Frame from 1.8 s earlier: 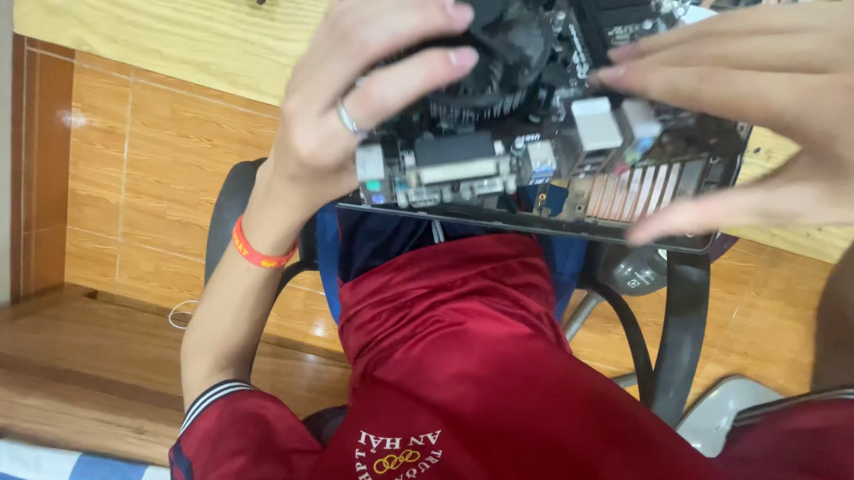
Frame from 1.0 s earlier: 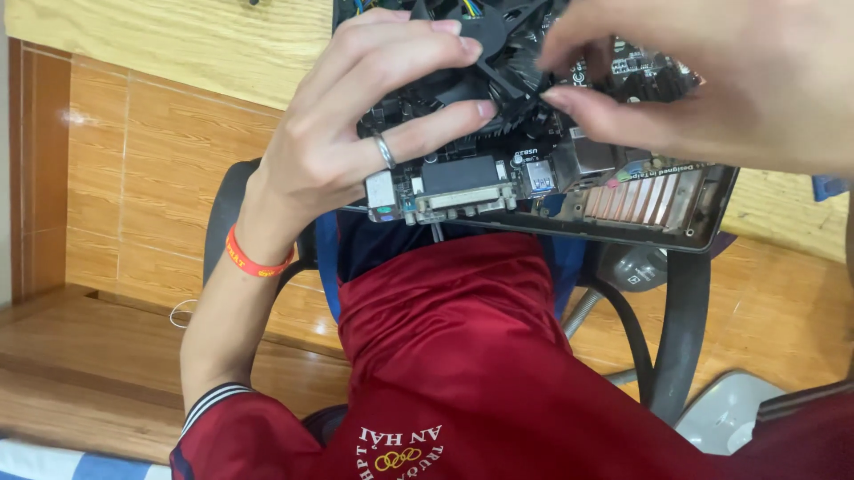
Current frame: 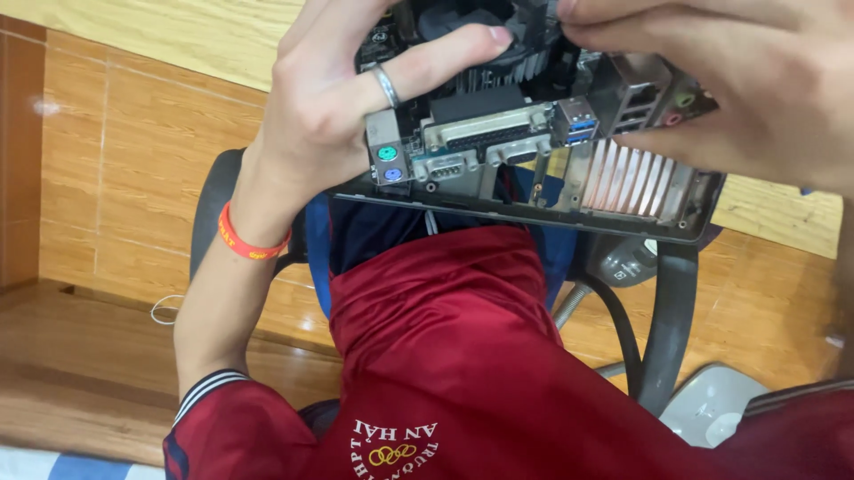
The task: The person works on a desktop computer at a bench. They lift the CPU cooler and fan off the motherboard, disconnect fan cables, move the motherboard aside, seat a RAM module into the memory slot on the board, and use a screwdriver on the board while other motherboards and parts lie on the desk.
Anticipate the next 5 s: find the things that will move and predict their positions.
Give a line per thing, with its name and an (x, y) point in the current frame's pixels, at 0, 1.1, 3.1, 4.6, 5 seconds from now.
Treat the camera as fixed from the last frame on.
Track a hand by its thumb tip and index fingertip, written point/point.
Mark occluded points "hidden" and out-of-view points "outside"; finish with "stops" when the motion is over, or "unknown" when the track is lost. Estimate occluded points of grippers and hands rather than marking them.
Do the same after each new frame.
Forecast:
black motherboard with CPU cooler fan: (534, 47) (532, 96) (691, 116) (658, 138) (657, 141)
left hand: (447, 112)/(480, 43) (417, 128)/(483, 93) (458, 139)/(493, 54) (447, 161)/(520, 84) (483, 144)/(552, 102)
right hand: (624, 130)/(581, 27) (576, 63)/(556, 29) (782, 117)/(794, 24) (679, 189)/(703, 167) (669, 209)/(689, 158)

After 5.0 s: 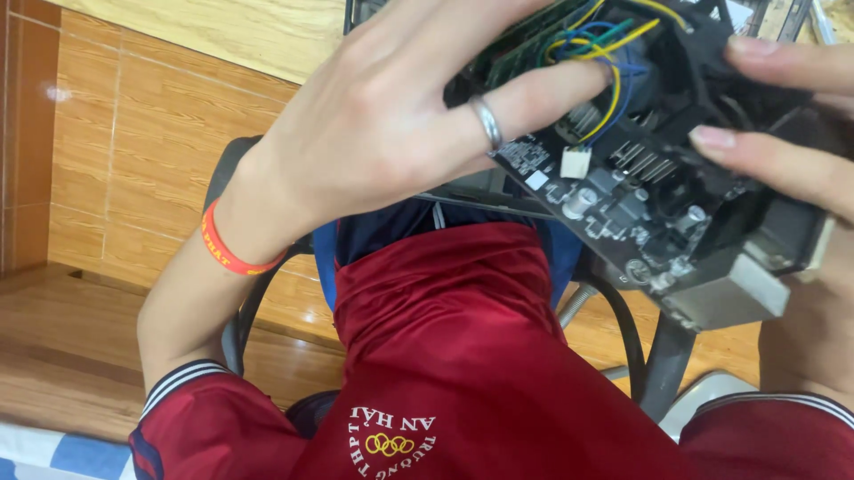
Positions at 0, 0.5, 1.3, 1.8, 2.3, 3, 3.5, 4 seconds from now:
black motherboard with CPU cooler fan: (674, 127) (698, 120) (659, 133) (655, 137) (632, 145) (626, 155) (646, 152) (654, 138)
left hand: (494, 125)/(569, 79) (519, 126)/(554, 74) (503, 179)/(512, 64) (495, 183)/(507, 66) (497, 190)/(484, 82) (498, 164)/(539, 101) (466, 146)/(526, 82) (483, 147)/(515, 77)
right hand: (679, 202)/(704, 148) (716, 163)/(738, 147) (679, 279)/(618, 166) (657, 181)/(634, 112) (610, 127)/(627, 122) (609, 211)/(594, 120) (725, 216)/(720, 111) (753, 300)/(719, 200)

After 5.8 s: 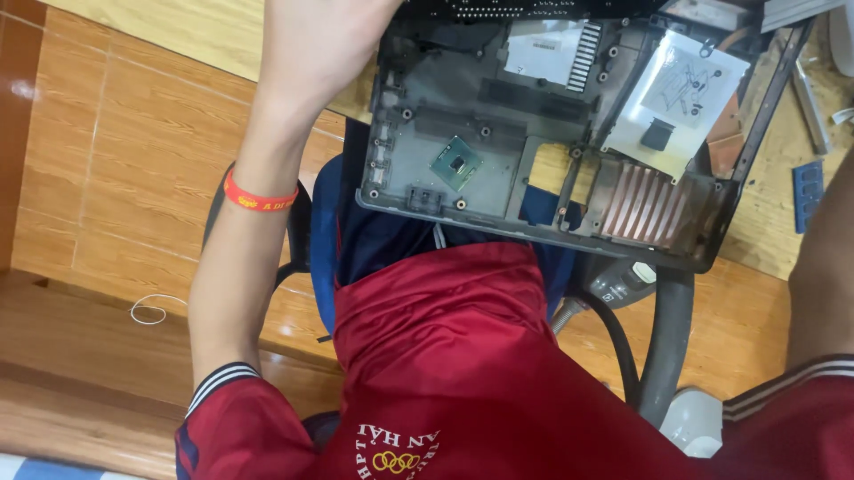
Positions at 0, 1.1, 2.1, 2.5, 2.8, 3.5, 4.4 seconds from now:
black motherboard with CPU cooler fan: hidden (600, 89) (559, 123) (547, 133) (540, 127) (548, 134) (532, 129)

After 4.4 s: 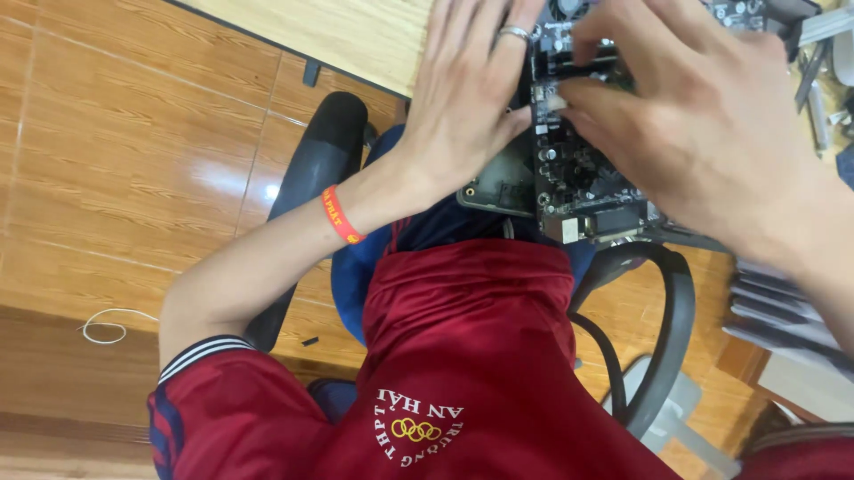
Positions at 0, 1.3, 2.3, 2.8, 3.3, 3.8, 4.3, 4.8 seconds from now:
black motherboard with CPU cooler fan: (647, 120) (637, 128) (629, 121) (631, 120) (642, 112) stops
left hand: (525, 108)/outside (531, 97)/(542, 28) (529, 89)/(545, 19) (532, 95)/(553, 14) (533, 97)/(557, 4) (533, 96)/outside (529, 88)/outside (523, 88)/outside
right hand: (575, 119)/(572, 101) (570, 107)/(572, 82) (580, 88)/(594, 75) (569, 105)/(579, 87) (573, 104)/(573, 82) (568, 100)/(576, 83) (566, 97)/(571, 77) (560, 93)/(566, 66)

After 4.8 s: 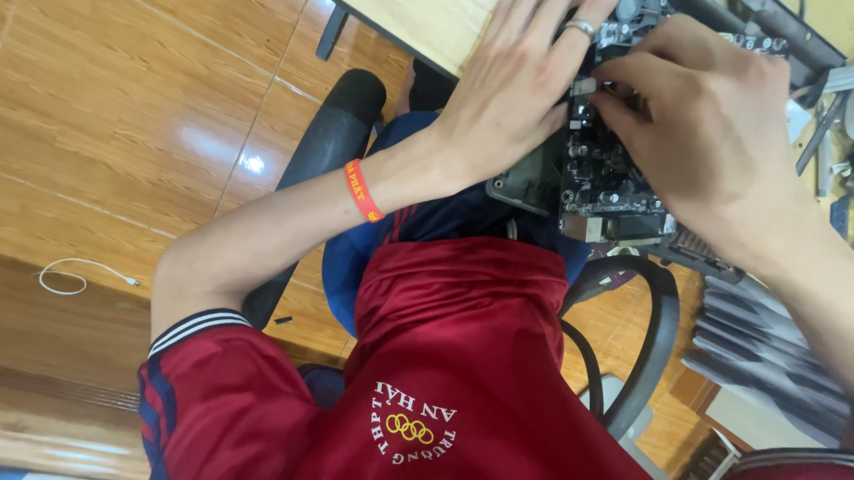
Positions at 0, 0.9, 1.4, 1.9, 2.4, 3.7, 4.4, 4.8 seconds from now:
black motherboard with CPU cooler fan: (670, 127) (670, 125) (670, 122) (664, 119) (667, 117) (710, 84) (638, 85) (637, 87)
left hand: (553, 94)/outside (555, 100)/outside (552, 88)/(580, 30) (549, 97)/(594, 7) (554, 94)/outside (542, 40)/outside (534, 32)/outside (523, 32)/outside
right hand: (597, 103)/(608, 77) (598, 99)/(614, 92) (608, 96)/(614, 86) (595, 91)/(608, 93) (584, 104)/(597, 96) (699, 218)/(777, 135) (778, 179)/(715, 157) (751, 167)/(709, 153)

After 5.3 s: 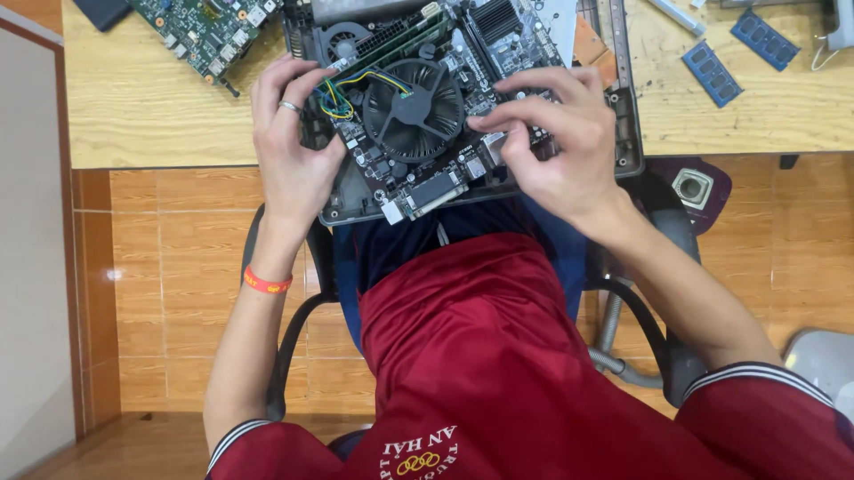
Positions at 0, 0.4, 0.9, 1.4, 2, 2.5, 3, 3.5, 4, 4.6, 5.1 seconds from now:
black motherboard with CPU cooler fan: (447, 97) (439, 98) (442, 106) (441, 112) (446, 115) (445, 109) (444, 107) (457, 123) (450, 107) (425, 107) (423, 119)
left hand: (337, 126)/(328, 73) (335, 124)/(321, 76) (332, 124)/(309, 89) (326, 132)/(308, 95) (334, 133)/(313, 95) (337, 125)/(315, 93) (337, 123)/(315, 89) (357, 140)/(335, 106) (345, 132)/(321, 97) (317, 130)/(302, 90) (321, 133)/(293, 113)
right hand: (515, 128)/(486, 119) (489, 181)/(470, 123) (495, 189)/(480, 135) (491, 188)/(463, 173) (491, 180)/(476, 152) (618, 245)/(620, 201) (624, 180)/(633, 151) (645, 146)/(659, 118) (660, 69)/(694, 1) (495, 113)/(483, 60) (531, 84)/(522, 55)

